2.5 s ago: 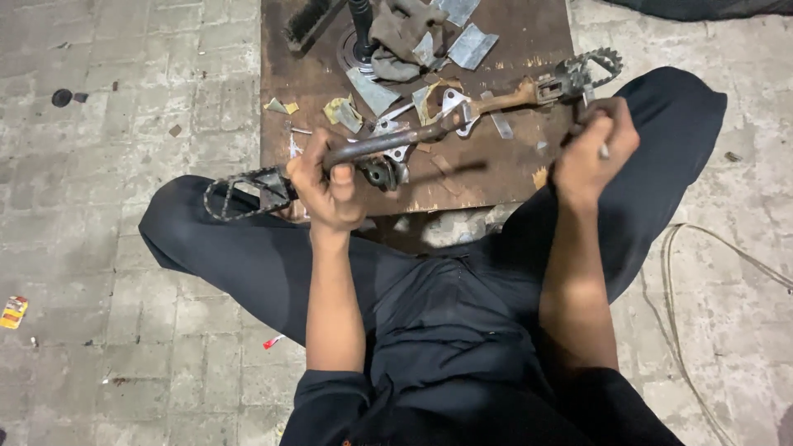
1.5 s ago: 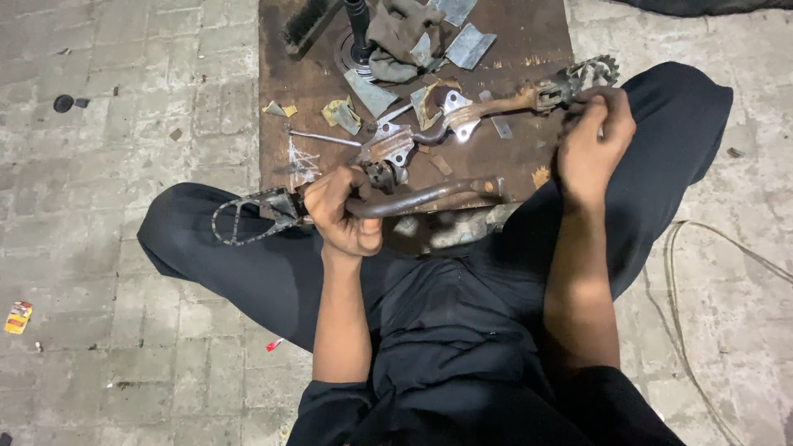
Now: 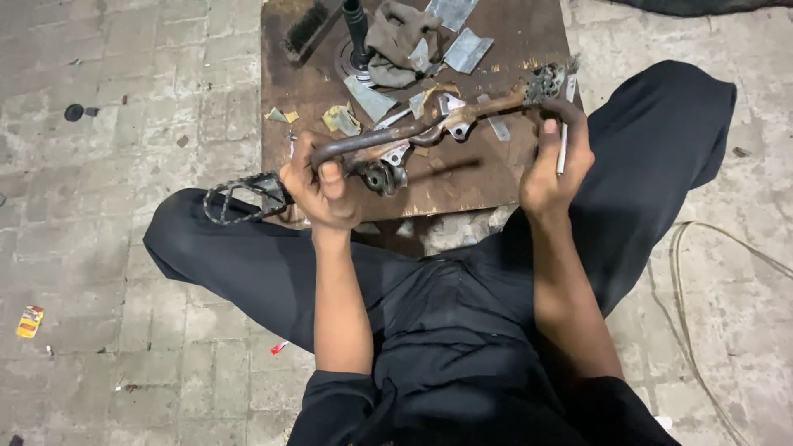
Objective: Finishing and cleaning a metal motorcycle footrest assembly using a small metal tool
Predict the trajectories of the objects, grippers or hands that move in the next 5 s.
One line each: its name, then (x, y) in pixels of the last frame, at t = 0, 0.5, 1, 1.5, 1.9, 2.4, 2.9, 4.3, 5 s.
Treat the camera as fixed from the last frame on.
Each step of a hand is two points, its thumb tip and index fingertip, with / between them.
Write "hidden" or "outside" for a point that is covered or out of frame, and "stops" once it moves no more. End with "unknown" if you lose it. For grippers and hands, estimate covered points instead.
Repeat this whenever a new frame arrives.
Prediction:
rusty metal motorcycle footrest assembly: (415, 136) (405, 137) (401, 138) (406, 139) (403, 139) (401, 140) (403, 141) (354, 161) (341, 134)
thin silver metal tool: (566, 124) (593, 157) (564, 122) (518, 145) (516, 133) (531, 129) (527, 127) (486, 152) (448, 121)
left hand: (333, 167)/(345, 163) (301, 120)/(329, 115) (287, 98)/(314, 100) (292, 102)/(320, 107) (293, 110)/(320, 117) (292, 108)/(317, 113) (297, 113)/(324, 119) (193, 127)/(222, 139) (200, 155)/(238, 147)
right hand: (556, 119)/(546, 104) (618, 179)/(584, 116) (570, 105)/(539, 117) (511, 143)/(492, 120) (515, 130)/(501, 122) (530, 120)/(513, 117) (524, 121)/(516, 119) (474, 152)/(476, 150) (459, 141)/(465, 132)

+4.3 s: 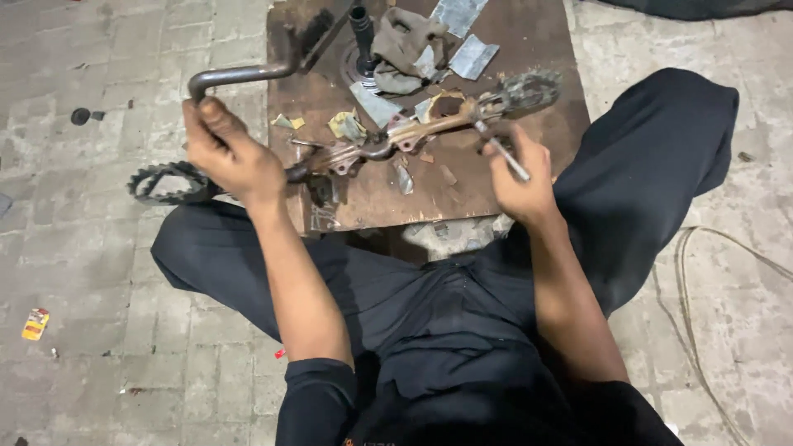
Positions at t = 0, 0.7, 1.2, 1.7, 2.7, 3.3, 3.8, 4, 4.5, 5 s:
rusty metal motorcycle footrest assembly: (368, 150) (358, 121) (358, 121) (360, 129) (358, 118) stops
thin silver metal tool: (501, 149) (463, 116) (486, 119) (496, 127) (428, 155) (428, 162) stops
left hand: (209, 104)/(236, 119) (215, 133)/(252, 129) (246, 164)/(254, 139) (301, 224)/(270, 180) (404, 102)/(383, 70) (405, 99)/(386, 76) (398, 93)/(381, 66) stops
right hand: (489, 148)/(490, 146) (473, 137)/(479, 128) (501, 132)/(500, 124) (458, 171)/(462, 163) (427, 153)/(431, 143) (428, 91)/(430, 77) (452, 85)/(450, 74) (434, 91)/(434, 83) (458, 86)/(455, 73) (431, 94)/(427, 87)

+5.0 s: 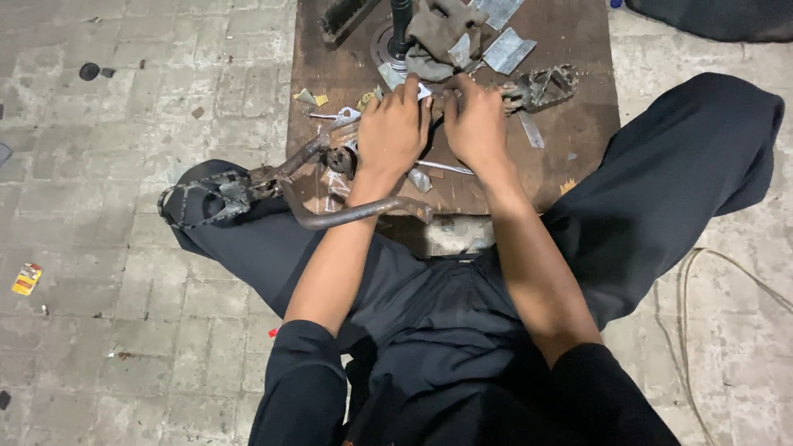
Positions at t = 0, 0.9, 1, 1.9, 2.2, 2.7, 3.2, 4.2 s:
right hand: (456, 100)/(452, 92) (468, 93)/(466, 88) (453, 99)/(451, 90) (461, 98)/(456, 89) (463, 96)/(458, 91) (452, 102)/(459, 77) (482, 93)/(480, 85) (480, 93)/(478, 82)

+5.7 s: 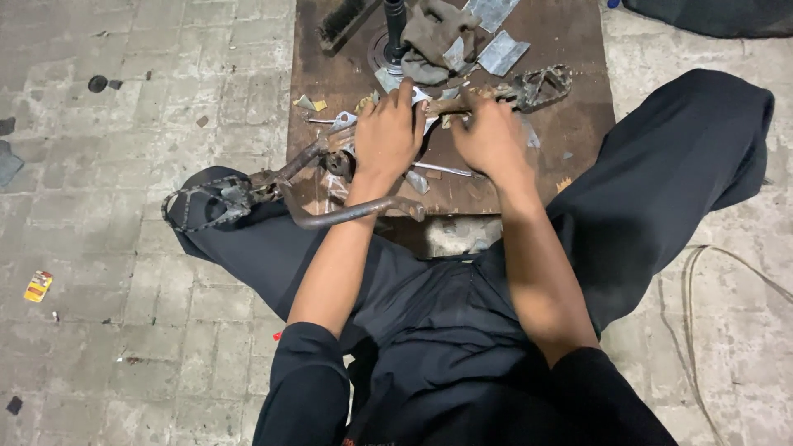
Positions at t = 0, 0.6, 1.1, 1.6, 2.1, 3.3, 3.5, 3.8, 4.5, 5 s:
right hand: (461, 124)/(463, 93) (457, 138)/(448, 90) (466, 128)/(468, 91) (447, 136)/(443, 99) (474, 131)/(469, 91) (465, 129)/(462, 95) (448, 140)/(435, 96) (444, 139)/(436, 96) (462, 125)/(466, 102) (443, 133)/(446, 110)

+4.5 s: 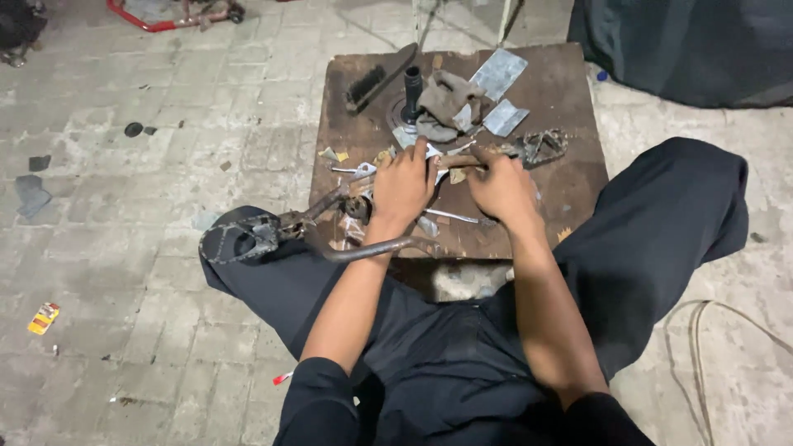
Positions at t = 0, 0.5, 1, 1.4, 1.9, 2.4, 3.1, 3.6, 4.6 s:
right hand: (471, 177)/(474, 157) (453, 183)/(455, 164) (455, 185)/(458, 165) (452, 183)/(455, 165) (457, 182)/(462, 165) (471, 178)/(470, 160) (464, 183)/(464, 167) (469, 182)/(479, 171) (459, 174)/(461, 164)

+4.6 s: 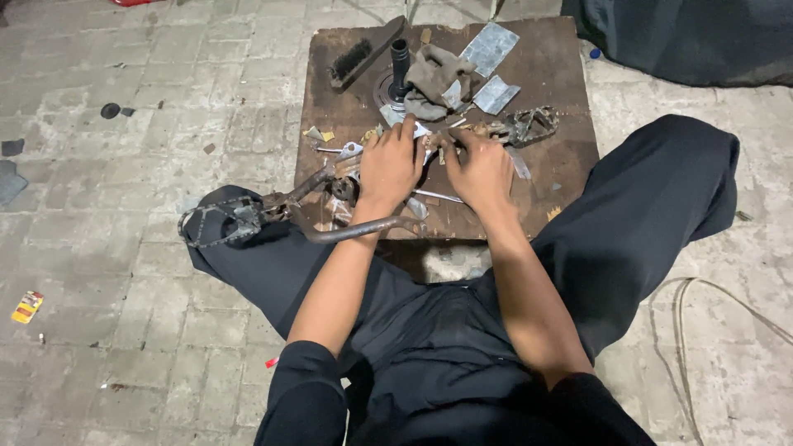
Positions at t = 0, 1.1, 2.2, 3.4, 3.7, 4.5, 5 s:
left hand: (424, 137)/(412, 119) (424, 135)/(411, 120) (422, 137)/(410, 121) (424, 137)/(412, 125) (424, 135)/(412, 119) (424, 137)/(412, 121) (426, 143)/(425, 130)

